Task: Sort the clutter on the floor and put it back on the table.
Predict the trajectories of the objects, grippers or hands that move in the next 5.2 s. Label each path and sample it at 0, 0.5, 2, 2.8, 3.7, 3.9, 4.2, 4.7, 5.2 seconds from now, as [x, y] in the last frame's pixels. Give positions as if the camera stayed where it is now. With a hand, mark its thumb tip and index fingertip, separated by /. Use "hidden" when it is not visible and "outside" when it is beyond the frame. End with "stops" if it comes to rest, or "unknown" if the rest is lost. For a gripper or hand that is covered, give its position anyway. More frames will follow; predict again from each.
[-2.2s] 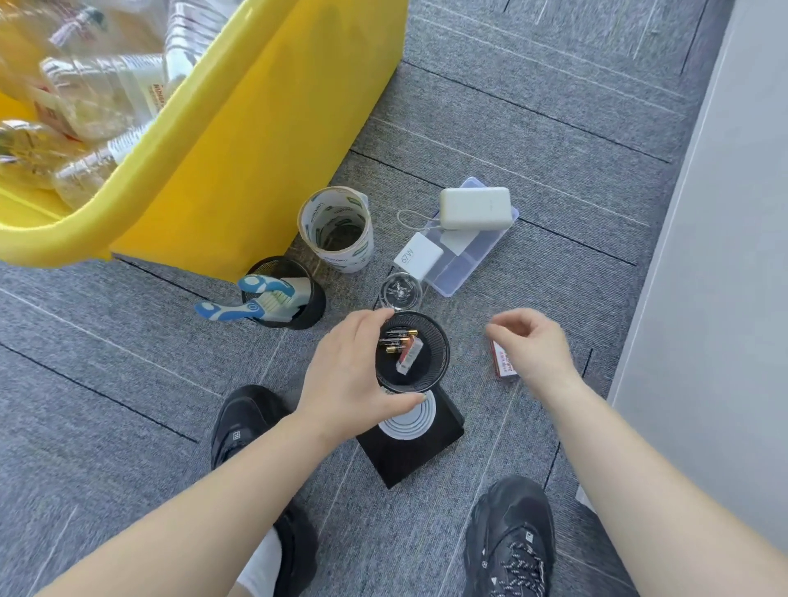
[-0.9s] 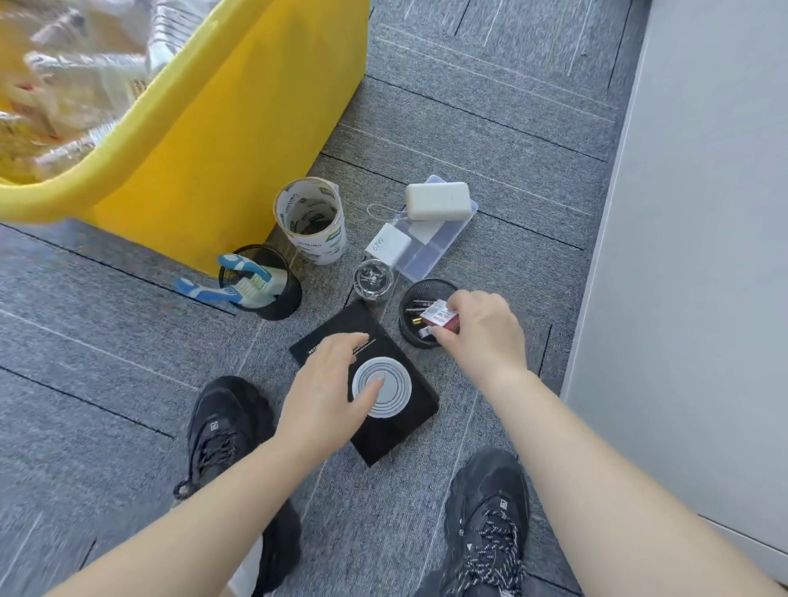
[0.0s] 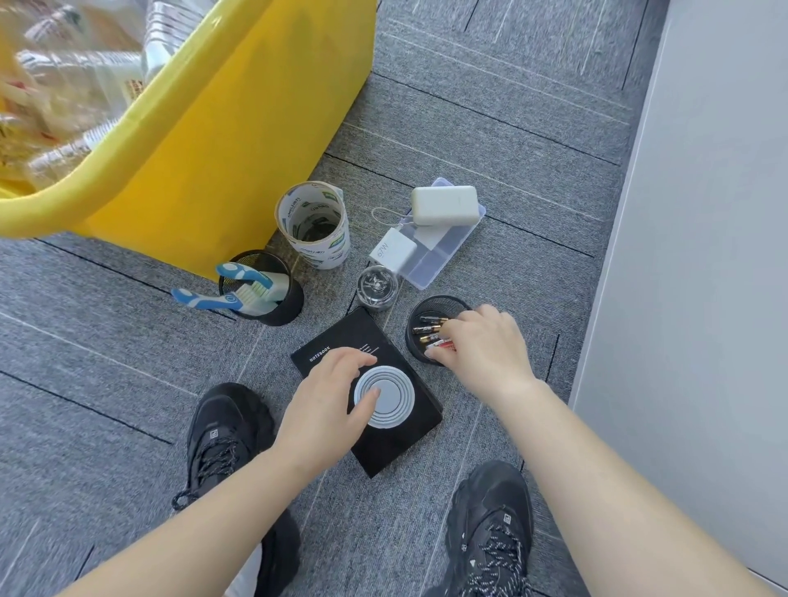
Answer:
small red and white box: [441, 346] [435, 337] [437, 331] [437, 331] [440, 310] [437, 310] [430, 314] stops
white charger plug: [393, 250] [393, 250] [399, 246] [476, 261] [470, 325] [450, 337] [445, 329] [443, 324] [439, 323]
left hand: [376, 387]/[374, 357] [374, 387]/[374, 360] [403, 265]/[380, 236] [449, 353]/[444, 344] [447, 344]/[444, 298] [436, 354]/[438, 296] [435, 352]/[434, 298] [416, 335]/[414, 306] [411, 341]/[425, 305]
right hand: [421, 343]/[441, 333] [444, 349]/[440, 339] [437, 251]/[432, 246] [476, 264]/[485, 253] [471, 336]/[468, 314] [468, 350]/[455, 326] [464, 340]/[459, 316] [433, 347]/[455, 317] [440, 332]/[447, 337]

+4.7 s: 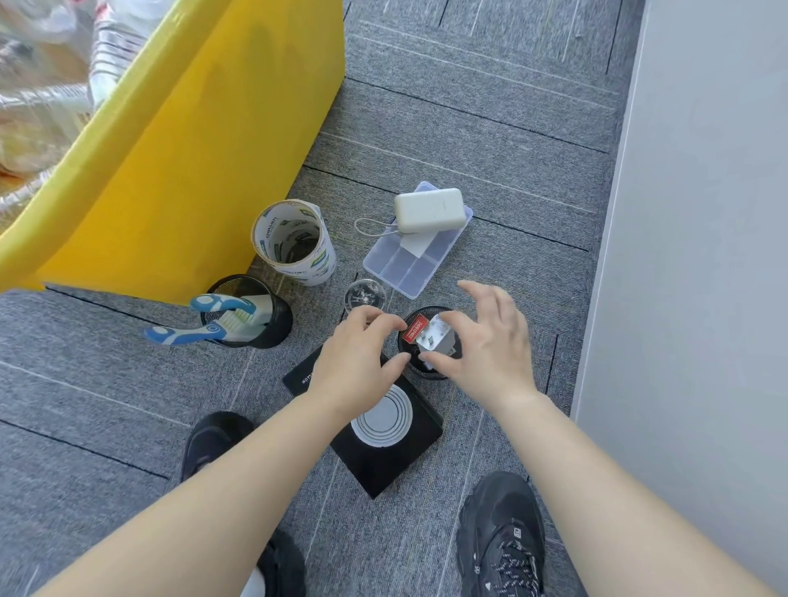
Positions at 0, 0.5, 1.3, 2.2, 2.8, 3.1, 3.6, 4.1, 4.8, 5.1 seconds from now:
small red and white box: [415, 329] [417, 326] [413, 342] stops
white charger plug: [435, 336] [431, 335] [439, 351] [439, 351] [439, 351] [439, 351] [439, 351] hidden hidden hidden
small clear round jar: [364, 298] [364, 298] [365, 299] [430, 307] [440, 336] [448, 340] [474, 320] [439, 345] [444, 341] [444, 341]
left hand: [407, 351]/[403, 320] [403, 357]/[415, 317] [362, 326]/[346, 288] [433, 340]/[421, 282] [403, 359]/[390, 323] [427, 350]/[401, 326] [423, 354]/[416, 355] [416, 348]/[404, 343] [372, 308]/[348, 275] [391, 277]/[358, 262]
right hand: [426, 361]/[446, 327] [432, 345]/[439, 349] [454, 314]/[451, 313] [448, 284]/[435, 289] [441, 359]/[440, 313] [450, 363]/[445, 319] [463, 345]/[475, 299] [444, 373]/[436, 325] [426, 259]/[442, 241] [427, 220]/[453, 191]

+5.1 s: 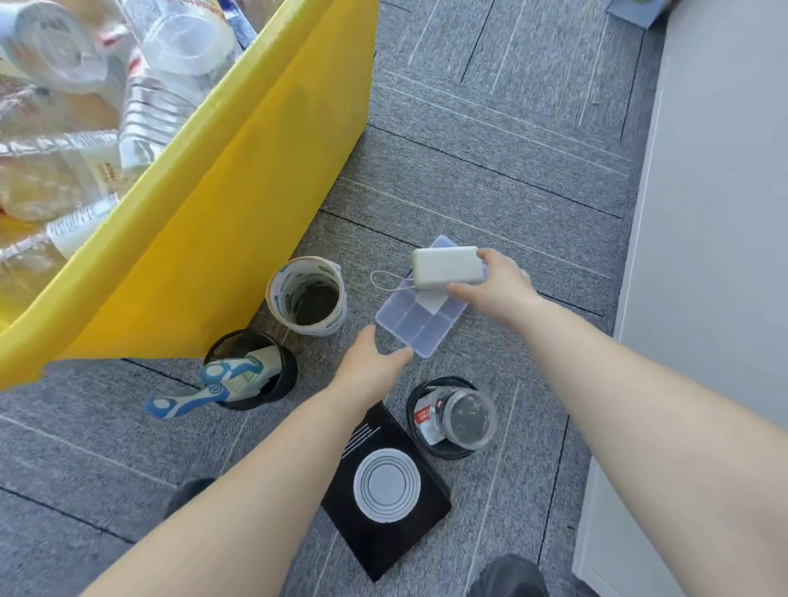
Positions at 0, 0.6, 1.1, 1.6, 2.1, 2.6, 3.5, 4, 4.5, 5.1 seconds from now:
black mesh pen holder with batteries: [445, 418] [445, 418] [445, 418] [445, 418] [445, 418] [445, 418] [445, 418] [445, 418] [445, 418] [466, 438]
small red and white box: [424, 416] [424, 416] [424, 416] [424, 416] [424, 416] [424, 416] [424, 416] [424, 416] [424, 416] [445, 434]
small clear round jar: [463, 417] [463, 417] [463, 417] [463, 417] [463, 417] [463, 417] [463, 417] [463, 417] [463, 417] [491, 427]
white power bank with strap: [447, 267] [457, 276] [483, 296] [420, 498] [390, 496] [366, 490] [364, 460] [363, 461] [353, 475] [347, 512]
translucent plastic compartment box: [428, 299] [424, 307] [422, 315] [344, 496] [359, 475] [355, 471] [362, 442] [361, 445] [349, 461] [344, 494]
black notebook with white circles: [377, 482] [377, 482] [377, 482] [377, 482] [377, 482] [373, 482] [365, 461] [362, 465] [347, 482] [343, 518]
left hand: [408, 342]/[371, 318] [407, 323]/[379, 294] [385, 334]/[349, 273] [277, 502]/[262, 460] [310, 425]/[305, 389] [355, 497]/[313, 441] [363, 480]/[307, 444] [368, 484]/[319, 467] [353, 502]/[327, 469] [342, 557]/[335, 492]
right hand: [448, 283]/[474, 253] [452, 287]/[488, 269] [480, 311]/[514, 299] [421, 528]/[447, 487] [400, 515]/[412, 500] [400, 501]/[419, 499] [389, 502]/[410, 469] [384, 506]/[407, 470] [417, 469]/[483, 408] [433, 466]/[514, 412]

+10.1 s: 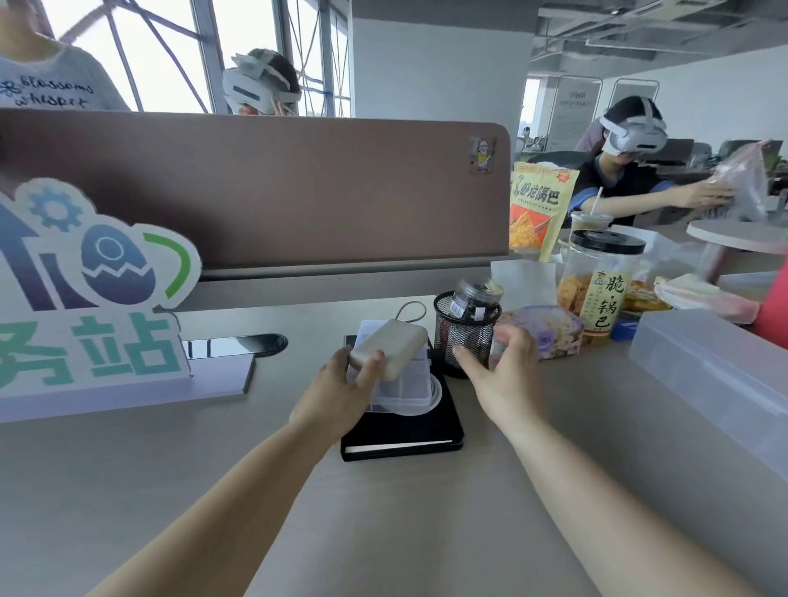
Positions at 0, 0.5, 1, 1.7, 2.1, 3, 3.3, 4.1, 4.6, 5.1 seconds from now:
white power bank with strap: [389, 348] [395, 349] [399, 368] [467, 399] [559, 439] [575, 400] [559, 369] [532, 356] stops
translucent plastic compartment box: [393, 369] [390, 368] [391, 386] [455, 414] [538, 455] [554, 422] [550, 393] [526, 379] [518, 374] [518, 374]
black notebook with white circles: [399, 401] [397, 399] [397, 399] [397, 399] [397, 399] [397, 399] [397, 399] [397, 399] [400, 393] [411, 386]
left hand: [376, 351]/[362, 358] [379, 371]/[359, 364] [376, 420]/[354, 387] [437, 466]/[410, 430] [532, 512]/[510, 468] [615, 466]/[568, 429] [520, 428]/[513, 390] [494, 399]/[480, 403] [428, 424]/[379, 374] [454, 419]/[391, 391]
right hand: [456, 348]/[492, 328] [414, 383]/[414, 385] [434, 408]/[420, 407] [506, 451]/[502, 441] [621, 499]/[607, 471] [628, 493]/[668, 411] [633, 430]/[628, 397] [584, 402]/[589, 372] [577, 412]/[595, 379] [563, 403]/[595, 370]

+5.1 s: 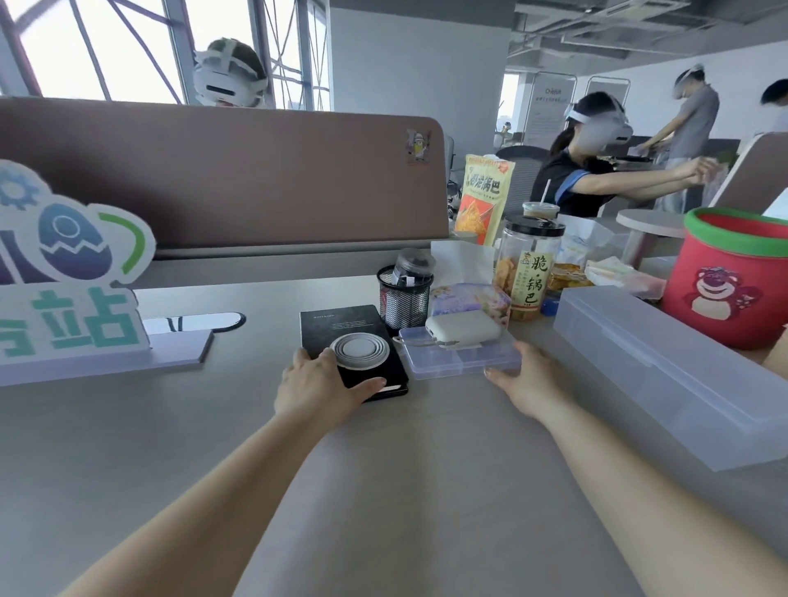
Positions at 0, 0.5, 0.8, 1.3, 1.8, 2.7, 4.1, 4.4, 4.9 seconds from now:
left hand: [384, 377]/[334, 357] [145, 396]/[124, 351] outside unknown
right hand: [485, 365]/[517, 338] [328, 367]/[356, 326] outside unknown

